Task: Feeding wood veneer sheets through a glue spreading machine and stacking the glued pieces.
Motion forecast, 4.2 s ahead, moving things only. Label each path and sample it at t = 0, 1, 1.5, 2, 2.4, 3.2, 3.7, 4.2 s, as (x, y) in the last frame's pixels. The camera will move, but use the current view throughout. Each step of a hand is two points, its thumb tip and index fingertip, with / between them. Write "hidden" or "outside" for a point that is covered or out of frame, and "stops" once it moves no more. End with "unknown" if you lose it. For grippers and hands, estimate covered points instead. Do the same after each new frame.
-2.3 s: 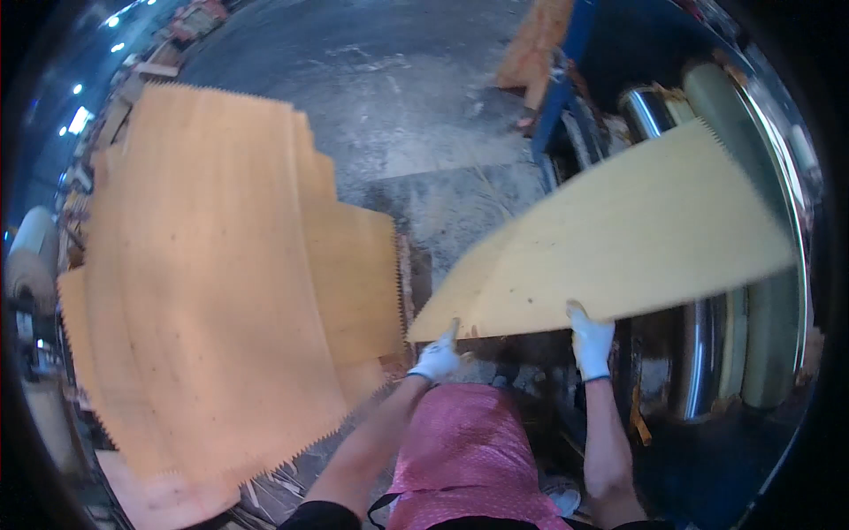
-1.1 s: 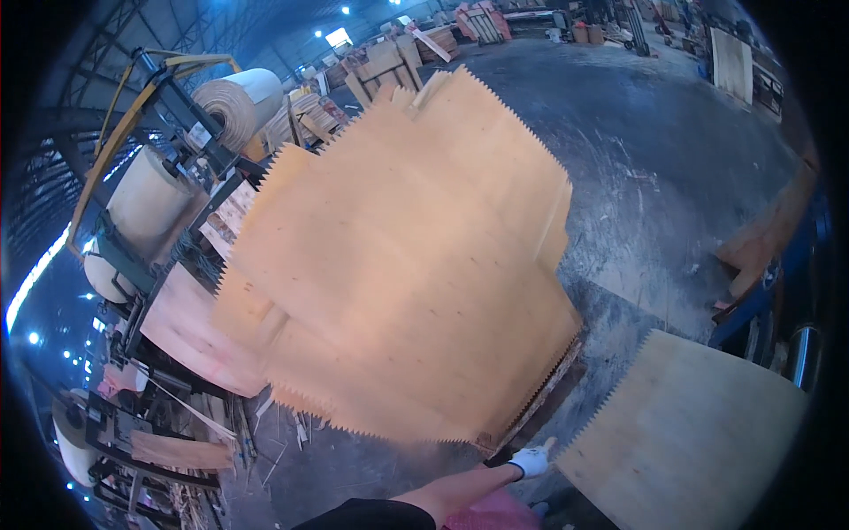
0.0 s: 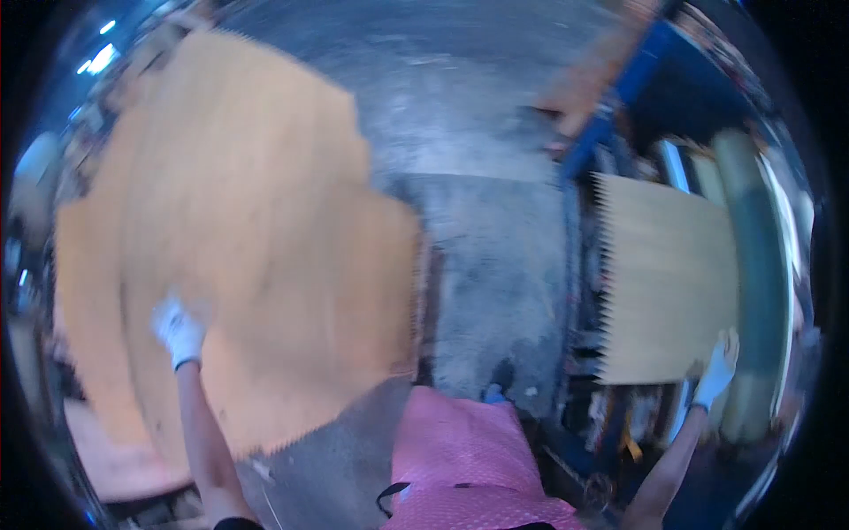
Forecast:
serrated veneer sheet: hidden (486, 107) (689, 278) hidden hidden hidden hidden hidden
serrated veneer sheet: hidden hidden (258, 239) (607, 283) hidden hidden hidden hidden
serrated veneer sheet: hidden hidden hidden (262, 262) (606, 284) hidden hidden hidden
left hand: (190, 309)/(170, 286) (415, 337)/(405, 319) (317, 375)/(325, 378) (478, 344)/(458, 314) (505, 373)/(497, 333) (388, 288)/(397, 285) unknown
right hand: (714, 339)/(720, 330) (383, 307)/(386, 289) (698, 318)/(724, 307) (674, 374)/(660, 373) (613, 343)/(612, 336) (719, 329)/(746, 315) unknown

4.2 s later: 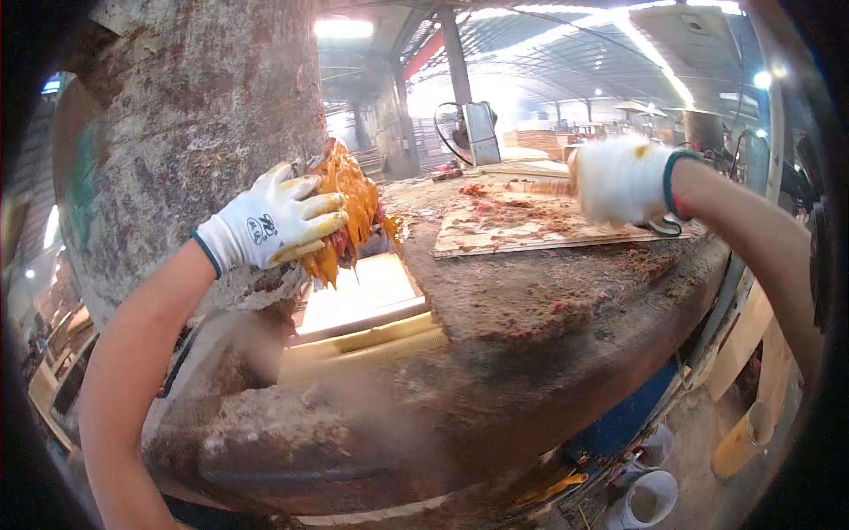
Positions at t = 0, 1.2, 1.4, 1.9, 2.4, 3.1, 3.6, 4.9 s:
thin wooden stick: (541, 188) (418, 175) (418, 175) hidden hidden hidden hidden hidden
left hand: (324, 239)/(346, 207) (355, 101)/(342, 69) (335, 68)/(302, 18) unknown
right hand: (608, 212)/(618, 204) (462, 212)/(476, 139) (462, 156)/(460, 44) outside unknown

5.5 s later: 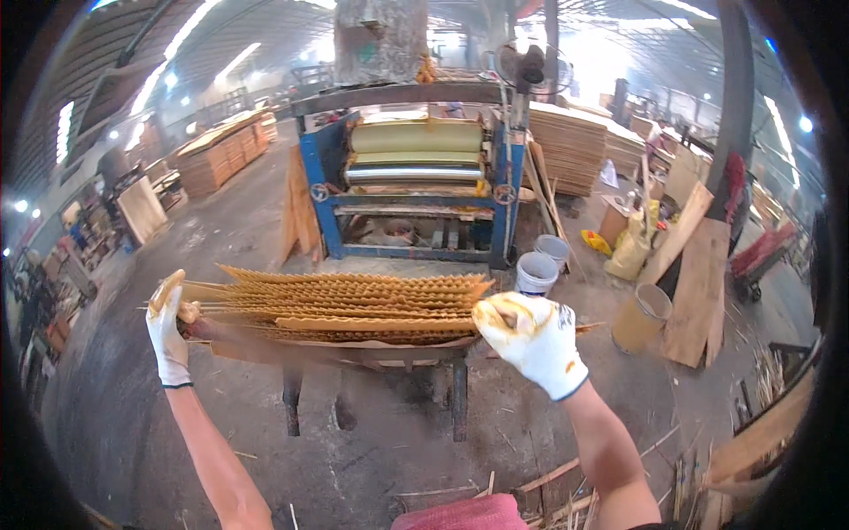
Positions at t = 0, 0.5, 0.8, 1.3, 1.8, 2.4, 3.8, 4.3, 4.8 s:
hand cart stacked with serrated veneer: (352, 315) (439, 394) (533, 390) (550, 366) (440, 385) (323, 304) (116, 359) (72, 361) (52, 374)
left hand: (179, 290)/(180, 277) (170, 490)/(153, 463) outside unknown
right hand: (486, 317)/(496, 313) (575, 336)/(580, 330) (618, 255)/(608, 262) (614, 231)/(600, 239) (565, 241)/(552, 247) (420, 196)/(414, 202) unknown

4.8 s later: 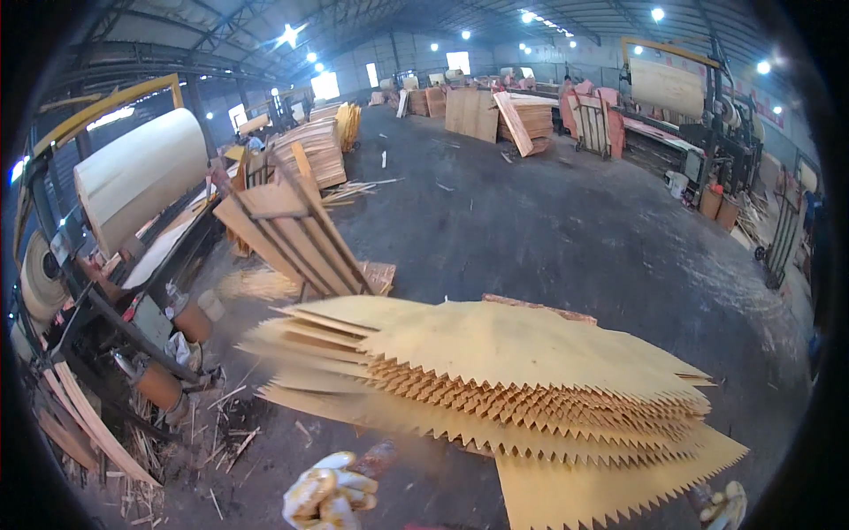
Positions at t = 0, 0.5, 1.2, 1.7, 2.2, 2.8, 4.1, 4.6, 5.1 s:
hand cart stacked with serrated veneer: (497, 384) (559, 200) (503, 138) (480, 119) (447, 119) (414, 116) (342, 160) stops
left hand: (338, 499)/(325, 466) (484, 250)/(480, 229) (487, 139)/(480, 134) (470, 132)/(462, 128) (453, 119)/(447, 116) (415, 111)/(411, 109) (354, 108)/(345, 111) (377, 150)/(373, 155) (482, 211)/(485, 214)
right hand: (740, 468)/(734, 459) (693, 246)/(685, 250) (581, 133)/(580, 135) (545, 121)/(543, 122) (506, 111)/(506, 115) (448, 104)/(447, 106) unknown

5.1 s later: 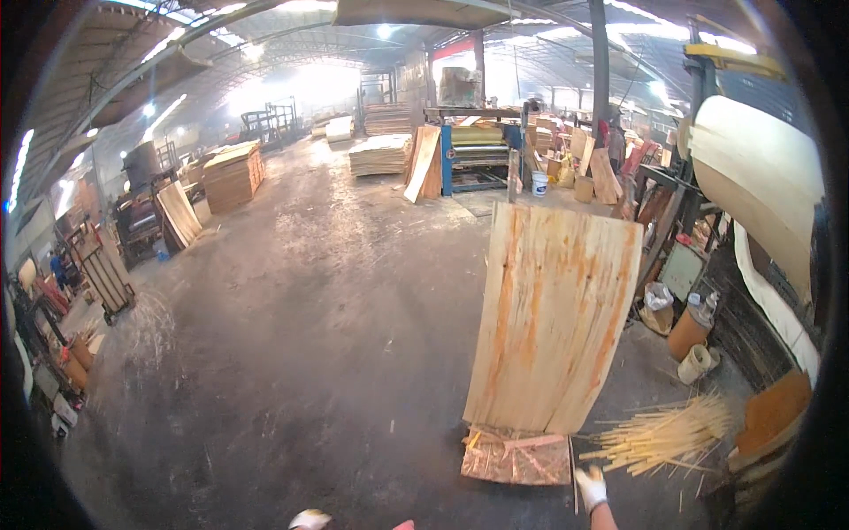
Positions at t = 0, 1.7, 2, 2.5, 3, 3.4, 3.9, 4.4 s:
hand cart with stained backing board: (550, 331) (550, 331) (581, 317) (579, 291) (572, 275) (570, 242) (522, 245) (496, 263)
left hand: (327, 520)/(323, 519) (445, 245)/(447, 246) (465, 254)/(469, 259) (439, 252)/(441, 257) (442, 244)/(444, 248) (473, 220)/(480, 222) (485, 140)/(490, 133) (434, 148)/(438, 145)
right hand: (577, 473)/(589, 467) (537, 145)/(539, 159) (538, 158)/(539, 171) (533, 147)/(533, 159) (519, 145)/(526, 158) (484, 150)/(486, 158) (454, 162)/(456, 165) (506, 190)/(509, 193)

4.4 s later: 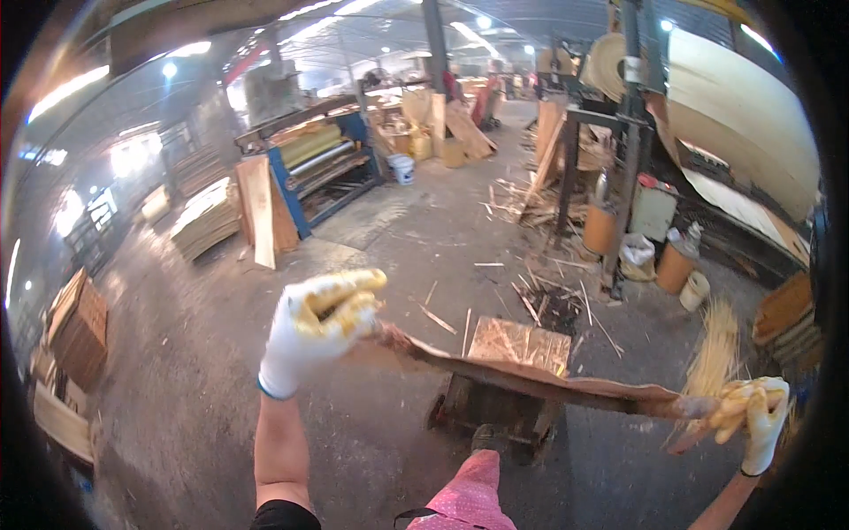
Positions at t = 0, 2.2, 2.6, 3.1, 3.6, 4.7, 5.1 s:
hand cart with stained backing board: (517, 384) (432, 204) (422, 174) (418, 154) (401, 161) (421, 224) (421, 224)
left hand: (364, 303)/(370, 281) (387, 182)/(383, 178) (379, 146)/(375, 145) (406, 124)/(402, 122) (396, 113)/(392, 112) (407, 183)/(406, 190) (381, 181)/(378, 187)
right hand: (754, 395)/(755, 395) (514, 159)/(512, 163) (483, 130)/(482, 136) (459, 107)/(457, 111) (428, 103)/(426, 105) (378, 143)/(372, 144) (344, 166)/(337, 165)

